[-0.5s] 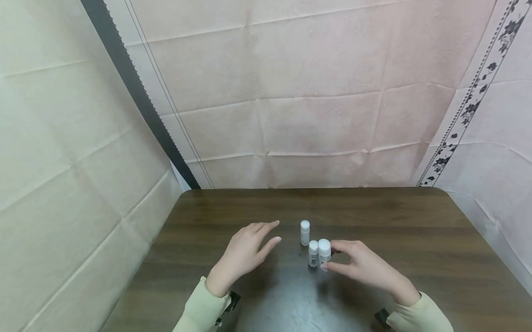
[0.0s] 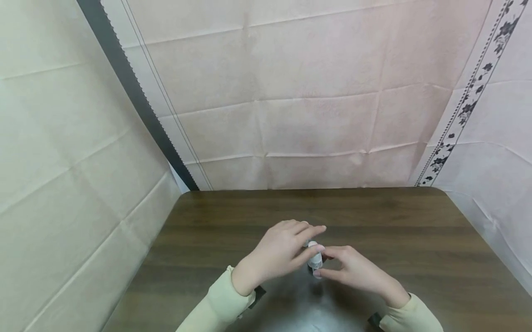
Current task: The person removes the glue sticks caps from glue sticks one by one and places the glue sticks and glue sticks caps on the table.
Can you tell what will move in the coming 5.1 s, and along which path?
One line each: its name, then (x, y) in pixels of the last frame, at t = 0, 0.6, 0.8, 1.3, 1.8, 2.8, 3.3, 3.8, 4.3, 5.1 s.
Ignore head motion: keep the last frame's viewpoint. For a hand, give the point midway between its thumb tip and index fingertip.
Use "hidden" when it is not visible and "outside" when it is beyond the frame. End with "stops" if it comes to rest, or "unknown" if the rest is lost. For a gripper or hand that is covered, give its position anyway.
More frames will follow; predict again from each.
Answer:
white glue stick: (316, 262) (318, 265) (319, 266) (319, 267) (318, 268) (319, 268) (318, 269) (320, 271) (325, 273) (337, 270)
clear plastic glue stick cap: (313, 246) hidden hidden hidden hidden hidden (312, 247) (307, 234) (278, 236) (205, 244)
left hand: (321, 239) (319, 264) (318, 266) (318, 267) (316, 266) (317, 267) (314, 252) (311, 234) (285, 239) (208, 245)
right hand: (312, 267) (315, 272) (315, 274) (316, 277) (315, 277) (316, 278) (315, 275) (317, 279) (321, 280) (334, 278)

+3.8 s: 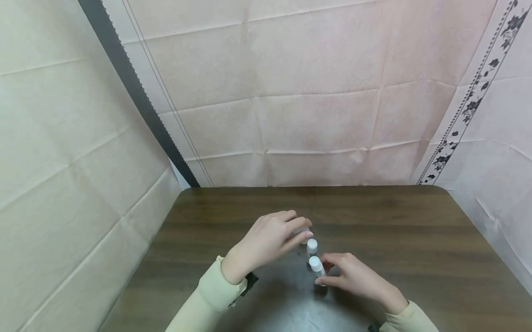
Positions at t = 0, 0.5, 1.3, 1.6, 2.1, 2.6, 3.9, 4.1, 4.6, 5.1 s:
white glue stick: (318, 269) (323, 271) (335, 268) (334, 268) (334, 267) (332, 268) (411, 270) (413, 271) (418, 278) (419, 279)
clear plastic glue stick cap: (304, 232) (276, 234) (203, 241) (206, 246) (216, 283) stops
left hand: (308, 232) (282, 236) (206, 241) (210, 249) (219, 287) stops
right hand: (314, 277) (318, 278) (331, 276) (331, 275) (330, 275) (329, 276) (406, 275) (407, 276) (411, 284) (415, 283)

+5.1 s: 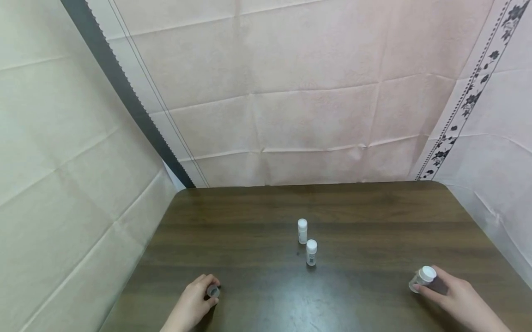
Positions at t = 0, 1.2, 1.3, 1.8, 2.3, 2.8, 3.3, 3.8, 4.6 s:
white glue stick: (311, 254) (311, 254) (311, 254) (311, 254) (311, 254) (311, 254) (311, 255) (315, 243) (306, 256)
clear plastic glue stick cap: (312, 244) (312, 244) (312, 244) (312, 244) (312, 244) (311, 246) (312, 246) (317, 235) (307, 247)
left hand: (217, 295) (222, 281) (225, 280) (238, 277) (245, 280) (251, 283) (255, 285) (257, 286) (272, 260)
right hand: (417, 282) (417, 255) (403, 251) (337, 248) (311, 250) (303, 261) (303, 260) (308, 251) (298, 263)

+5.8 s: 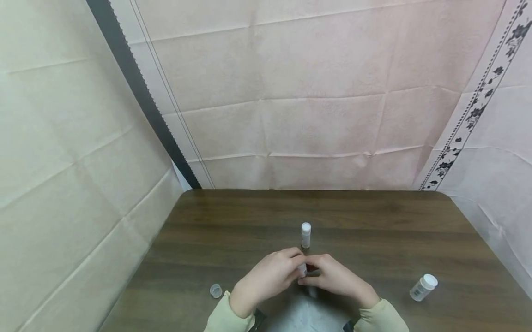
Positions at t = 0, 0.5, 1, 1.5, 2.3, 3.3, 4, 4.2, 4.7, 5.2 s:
clear plastic glue stick cap: (302, 265) (303, 267) (299, 259) (301, 264) (295, 243) (239, 232) (213, 229) (215, 232) (221, 247) (219, 262)
left hand: (304, 269) (306, 272) (304, 262) (303, 268) (299, 248) (245, 233) (217, 227) (218, 232) (224, 249) (221, 262)
right hand: (294, 276) (296, 278) (296, 279) (297, 281) (301, 280) (304, 276) stops

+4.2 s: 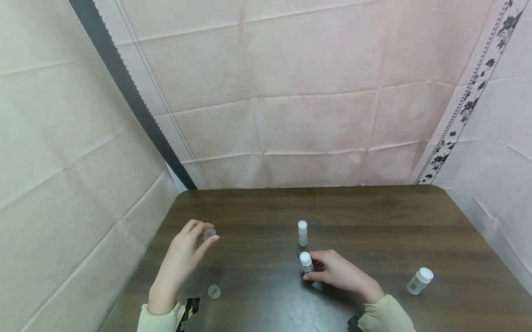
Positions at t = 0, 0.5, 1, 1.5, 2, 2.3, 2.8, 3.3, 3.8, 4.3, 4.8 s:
white glue stick: (307, 265) (307, 264) (307, 264) (307, 263) (320, 251) (341, 238) (394, 222) (434, 223) (446, 238) (435, 254) (431, 259)
clear plastic glue stick cap: (209, 234) (216, 249) (215, 264) (215, 263) hidden hidden hidden hidden (215, 264) stops
left hand: (213, 234) (220, 251) (218, 264) (218, 264) (222, 256) (228, 253) (234, 254) (238, 258) (253, 267) (262, 274) (264, 278)
right hand: (302, 274) (304, 274) (304, 273) (303, 272) (316, 261) (335, 247) (382, 229) (418, 229) (433, 241) (423, 259) (421, 264)

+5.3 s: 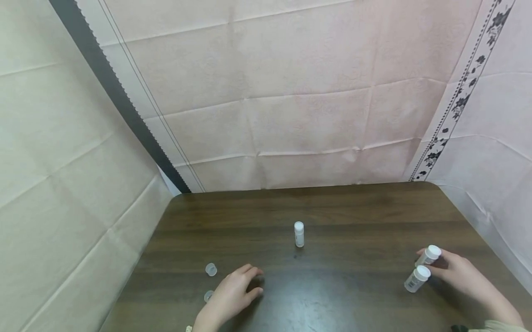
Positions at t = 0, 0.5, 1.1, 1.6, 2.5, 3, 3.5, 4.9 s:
white glue stick: (299, 234) (299, 234) (299, 234) (299, 234) (299, 234) (299, 234) (299, 235) (296, 260)
clear plastic glue stick cap: (298, 226) (298, 226) (298, 226) (298, 226) (298, 226) (298, 226) (298, 227) (296, 253)
left hand: (262, 283) (263, 284) (264, 285) (266, 285) (268, 285) (269, 286) (271, 286) (274, 287)
right hand: (418, 261) (432, 252) (428, 228) (371, 211) (314, 229) (303, 232) (292, 237) (287, 262)

